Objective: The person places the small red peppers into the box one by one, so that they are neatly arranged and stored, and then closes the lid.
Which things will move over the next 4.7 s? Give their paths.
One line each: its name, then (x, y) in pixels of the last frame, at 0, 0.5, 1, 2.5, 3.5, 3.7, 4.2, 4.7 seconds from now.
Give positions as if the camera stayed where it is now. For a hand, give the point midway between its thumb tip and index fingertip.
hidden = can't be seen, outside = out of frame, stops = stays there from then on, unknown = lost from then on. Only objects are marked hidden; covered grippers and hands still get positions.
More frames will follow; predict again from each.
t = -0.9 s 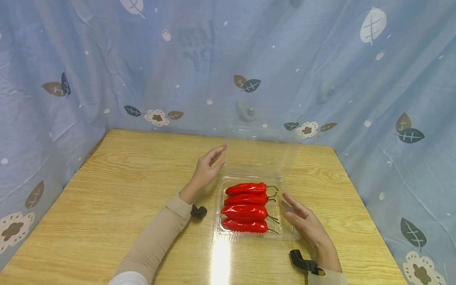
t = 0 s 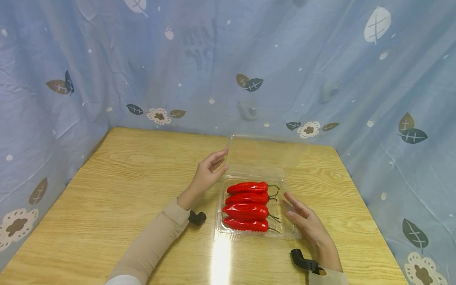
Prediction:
clear plastic clamshell box: (260, 187) (260, 189) (260, 193) (259, 204) stops
left hand: (228, 161) (228, 163) (227, 167) (224, 195) (228, 203) (227, 204) (227, 207) (227, 208)
right hand: (289, 205) (290, 205) (290, 205) (291, 205) (296, 201) (300, 201) (301, 202) (297, 213)

